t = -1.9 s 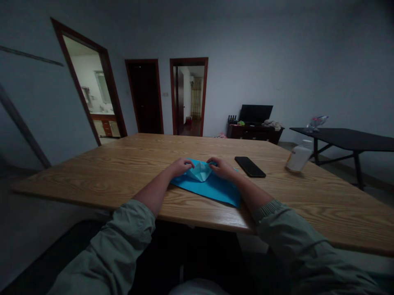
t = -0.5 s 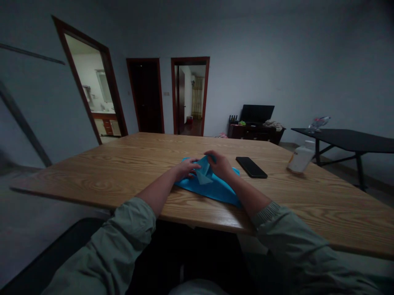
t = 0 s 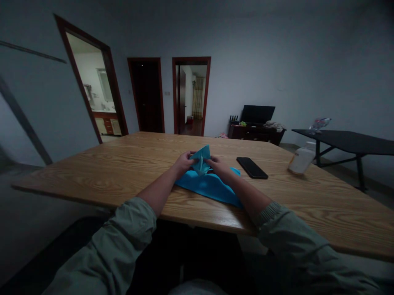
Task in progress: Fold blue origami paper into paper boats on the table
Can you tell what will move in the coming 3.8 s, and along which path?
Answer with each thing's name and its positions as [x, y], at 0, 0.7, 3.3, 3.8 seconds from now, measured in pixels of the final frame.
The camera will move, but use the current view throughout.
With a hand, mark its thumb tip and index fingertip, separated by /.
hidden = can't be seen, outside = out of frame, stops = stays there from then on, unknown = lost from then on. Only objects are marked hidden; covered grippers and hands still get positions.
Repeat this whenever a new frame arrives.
left hand: [201, 159]/[199, 154] [202, 161]/[198, 161] [201, 155]/[204, 155] [199, 151]/[203, 153]
right hand: [204, 159]/[202, 159] [204, 163]/[202, 162] [203, 156]/[199, 158] [201, 151]/[196, 156]

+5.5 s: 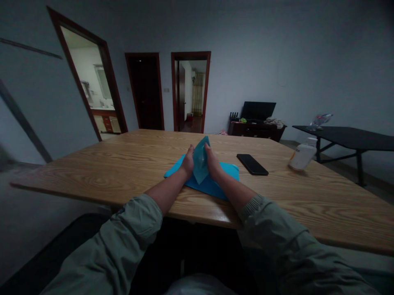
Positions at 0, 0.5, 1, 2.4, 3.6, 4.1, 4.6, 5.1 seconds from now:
light blue paper boat: [201, 161] [197, 159] [205, 159] [201, 149] stops
left hand: [194, 144]/[206, 148] [192, 144]/[197, 148] unknown
right hand: [206, 144]/[197, 148] [197, 146]/[193, 153] [209, 142]/[199, 147] [202, 153]/[200, 156] [203, 153]/[205, 151] [202, 155]/[198, 154] [202, 155]/[199, 155] [203, 156]/[203, 151]

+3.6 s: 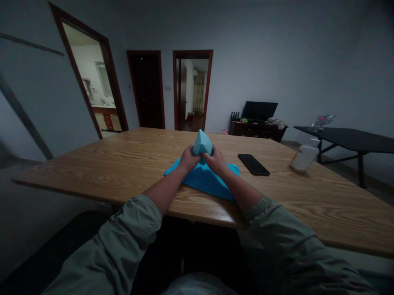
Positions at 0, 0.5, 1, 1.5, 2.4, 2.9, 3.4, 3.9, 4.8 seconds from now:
left hand: [202, 154]/[199, 152] [203, 159]/[203, 159] [201, 155]/[201, 150] [200, 154]/[201, 150] [203, 152]/[200, 153] [200, 156]/[199, 154] [199, 154]/[197, 143] stops
right hand: [204, 153]/[206, 151] [204, 154]/[200, 154] [204, 154]/[200, 154] [205, 156]/[205, 151] [206, 151]/[205, 151] [205, 157]/[202, 154] [206, 156]/[206, 146] [206, 155]/[205, 142] [207, 155]/[207, 140]

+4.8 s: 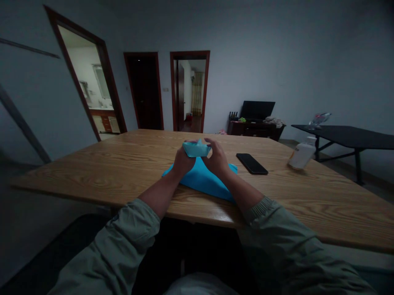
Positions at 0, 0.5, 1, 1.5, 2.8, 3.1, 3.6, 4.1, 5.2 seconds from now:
light blue paper boat: [196, 149] [198, 150] [197, 151] [197, 150] [194, 145] [188, 142] [193, 145] [197, 149] [196, 148]
left hand: [196, 152]/[197, 143] [198, 152]/[198, 143] [199, 151]/[199, 143] [197, 150]/[198, 142] [197, 148]/[190, 136] [193, 146]/[184, 136] [198, 150]/[196, 140] [197, 151]/[199, 141] [185, 141]/[198, 141]
right hand: [204, 155]/[203, 140] [206, 156]/[202, 140] [206, 154]/[202, 145] [206, 155]/[202, 144] [202, 153]/[210, 133] [201, 153]/[209, 133] [205, 153]/[202, 134] [207, 155]/[198, 139] [197, 162]/[195, 147]

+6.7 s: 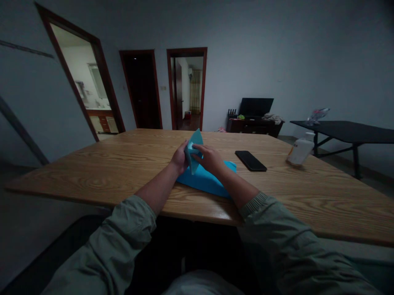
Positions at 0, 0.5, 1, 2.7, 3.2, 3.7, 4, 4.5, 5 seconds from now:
light blue paper boat: [194, 151] [192, 153] [192, 153] [192, 150] [178, 145] [187, 143] [188, 142] [191, 143] [184, 145]
left hand: [189, 141]/[196, 144] [188, 141]/[197, 145] [188, 142]/[198, 146] [189, 142]/[188, 143] [177, 137]/[173, 138] [189, 141]/[182, 140] [192, 145]/[184, 137] [196, 151]/[186, 137] [189, 141]/[187, 139]
right hand: [192, 155]/[192, 146] [192, 160]/[191, 148] [193, 160]/[191, 148] [200, 150]/[200, 143] [199, 150]/[201, 141] [192, 154]/[194, 140] [198, 151]/[198, 137] [201, 149]/[199, 134] [196, 152]/[196, 134]

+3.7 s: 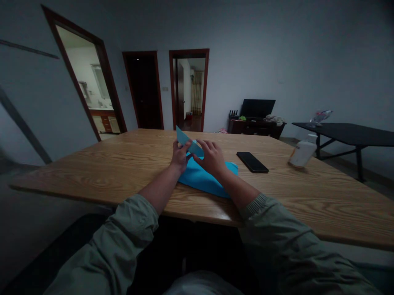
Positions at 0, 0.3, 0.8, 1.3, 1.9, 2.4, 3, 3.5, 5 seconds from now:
light blue paper boat: [190, 143] [191, 142] [194, 144] [187, 145] [186, 145] [188, 145] [218, 141] [211, 145] [155, 148]
left hand: [191, 141]/[184, 140] [195, 145]/[186, 137] [199, 151]/[189, 137] [192, 142]/[189, 140] [190, 140]/[189, 140] [195, 146]/[190, 140] [202, 151]/[189, 131] [196, 151]/[193, 142] [181, 162]/[177, 160]
right hand: [195, 155]/[196, 141] [200, 152]/[200, 138] [203, 150]/[201, 134] [198, 153]/[199, 134] [199, 152]/[200, 135] [200, 152]/[197, 139] [216, 139]/[217, 133] [213, 142]/[211, 138] [224, 160]/[228, 158]

